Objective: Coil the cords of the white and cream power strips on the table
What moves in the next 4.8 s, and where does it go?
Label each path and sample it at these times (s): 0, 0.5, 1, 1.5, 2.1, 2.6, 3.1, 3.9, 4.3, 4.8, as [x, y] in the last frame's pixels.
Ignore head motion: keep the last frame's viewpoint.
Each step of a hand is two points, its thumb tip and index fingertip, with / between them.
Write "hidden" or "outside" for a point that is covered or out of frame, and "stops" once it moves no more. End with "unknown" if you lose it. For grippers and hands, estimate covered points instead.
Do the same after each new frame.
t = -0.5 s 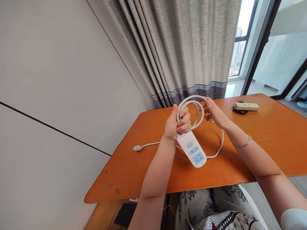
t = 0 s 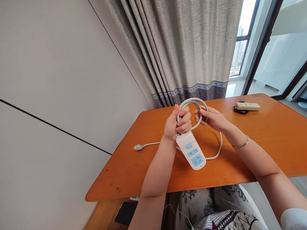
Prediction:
white power strip with blue sockets and cord: [191, 150] [191, 150] [194, 150] [191, 148] [197, 147] [196, 147] [197, 143] [170, 123] [171, 131] [186, 142]
left hand: [176, 103]/[179, 116] [180, 104]/[179, 115] [183, 105]/[183, 116] [184, 102]/[191, 115] [183, 101]/[192, 111] [182, 102]/[191, 119] [178, 104]/[191, 115] [153, 105]/[163, 102] [159, 102]/[168, 106] [190, 111]/[194, 120]
right hand: [199, 110]/[195, 114] [203, 105]/[195, 112] [203, 101]/[195, 111] [207, 102]/[198, 113] [203, 104]/[194, 112] [200, 110]/[197, 118] [196, 113]/[185, 112] [196, 122]/[194, 122] [193, 130]/[193, 130] [197, 124]/[191, 119]

